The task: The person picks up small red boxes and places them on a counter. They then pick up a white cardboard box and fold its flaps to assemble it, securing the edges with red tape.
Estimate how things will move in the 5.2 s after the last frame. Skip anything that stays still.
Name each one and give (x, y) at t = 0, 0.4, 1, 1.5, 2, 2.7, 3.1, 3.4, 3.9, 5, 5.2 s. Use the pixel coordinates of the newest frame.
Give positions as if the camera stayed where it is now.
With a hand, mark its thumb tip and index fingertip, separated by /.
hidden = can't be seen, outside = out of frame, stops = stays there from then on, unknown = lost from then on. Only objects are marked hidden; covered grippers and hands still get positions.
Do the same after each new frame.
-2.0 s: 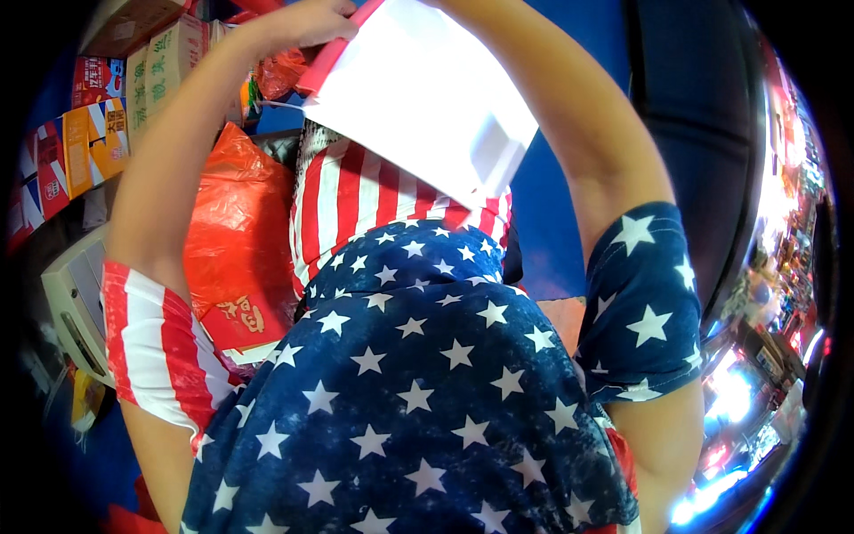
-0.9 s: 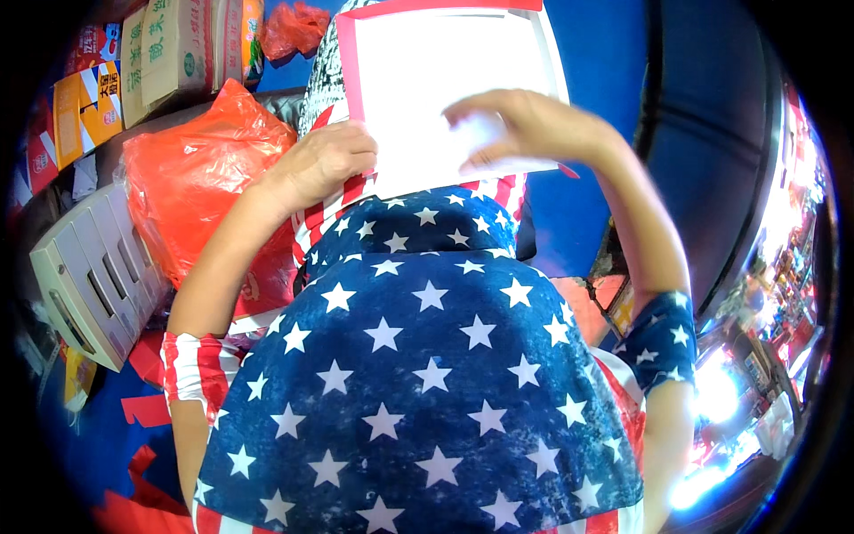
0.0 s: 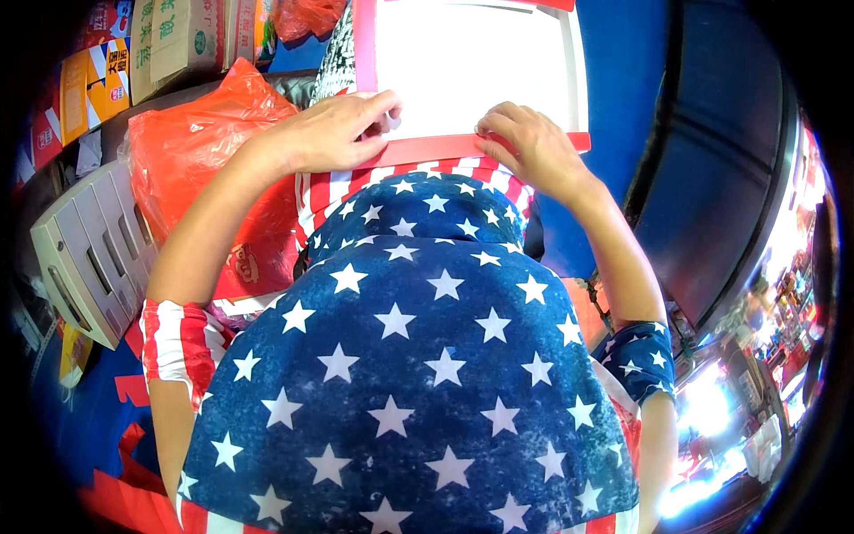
left hand: (372, 140)/(385, 119) (387, 158)/(384, 144) (379, 161)/(389, 146) (366, 132)/(412, 94) (362, 135)/(402, 105) (353, 132)/(387, 123) (361, 130)/(400, 121) (362, 144)/(391, 131) (373, 132)/(385, 126) (396, 124)/(377, 59) (392, 121)/(357, 57)
right hand: (485, 146)/(487, 128) (486, 154)/(494, 144) (424, 158)/(431, 151) (420, 152)/(393, 135) (420, 162)/(408, 150) (423, 169)/(407, 154) (419, 164)/(406, 148) (419, 164)/(412, 153) (419, 170)/(401, 148) (403, 163)/(402, 128) (402, 159)/(406, 128)

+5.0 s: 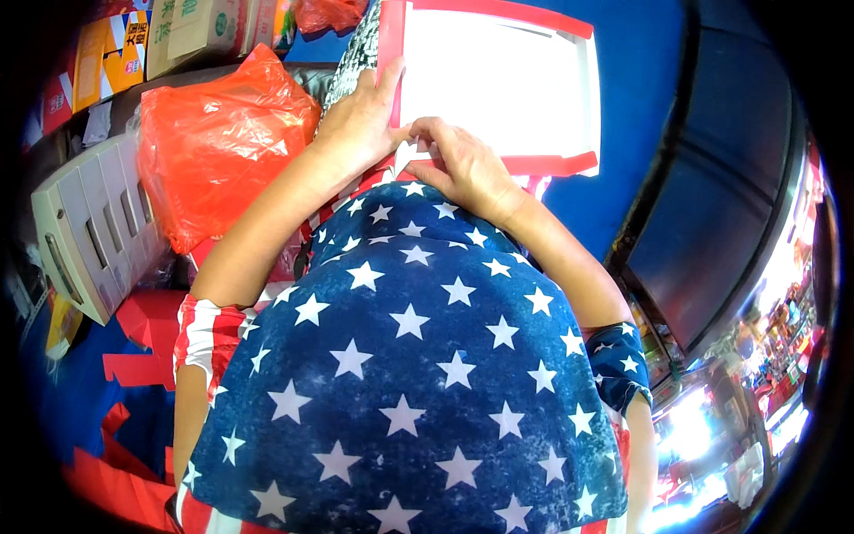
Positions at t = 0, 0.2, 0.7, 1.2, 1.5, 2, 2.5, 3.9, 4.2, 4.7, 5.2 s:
white cardboard box with red flaps: (491, 85) (488, 86) (481, 88) (483, 87) (488, 85) (491, 87) (496, 86) (497, 89) (497, 81) (491, 60) (464, 65)
left hand: (408, 125)/(397, 59) (406, 122)/(377, 56) (373, 118)/(372, 87) (382, 124)/(381, 100) (389, 125)/(387, 101) (391, 122)/(389, 98) (398, 132)/(390, 97) (408, 144)/(385, 95) (415, 137)/(389, 99) (381, 26)/(378, 4) (348, 80)/(349, 73)
right hand: (413, 165)/(415, 130) (413, 161)/(419, 131) (418, 152)/(416, 147) (400, 173)/(407, 171) (401, 165)/(408, 165) (402, 162)/(401, 158) (400, 157)/(400, 151) (442, 115)/(444, 75) (400, 168)/(420, 154) (425, 166)/(437, 150) (478, 180)/(473, 163)

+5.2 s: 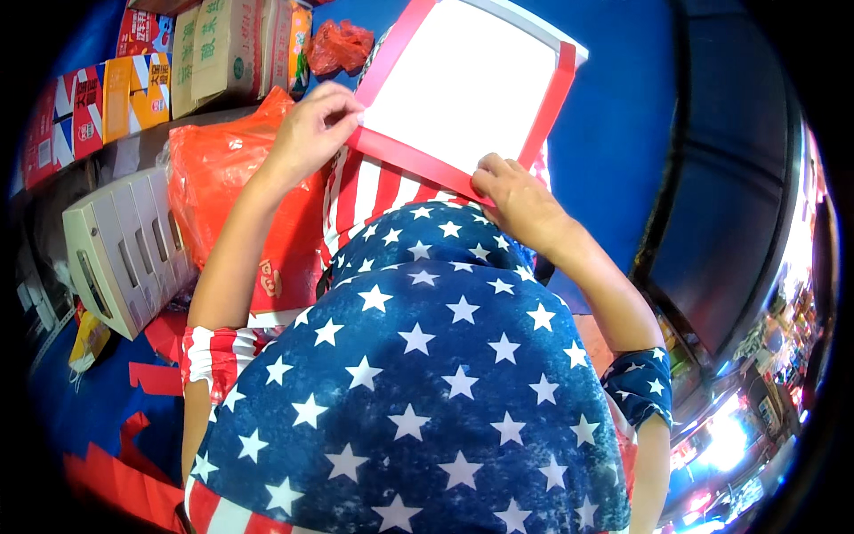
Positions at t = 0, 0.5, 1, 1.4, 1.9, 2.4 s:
white cardboard box with red flaps: (462, 93) (444, 100) (444, 105) stops
left hand: (358, 117)/(359, 110) (354, 180)/(366, 144) (361, 200)/(371, 178) (374, 201)/(375, 181) (373, 203)/(375, 182) (374, 207)/(379, 191)
right hand: (487, 202)/(481, 186) (488, 204)/(480, 190) (507, 207)/(500, 190) (511, 211)/(507, 193) (512, 207)/(515, 186) (513, 216)/(501, 180)

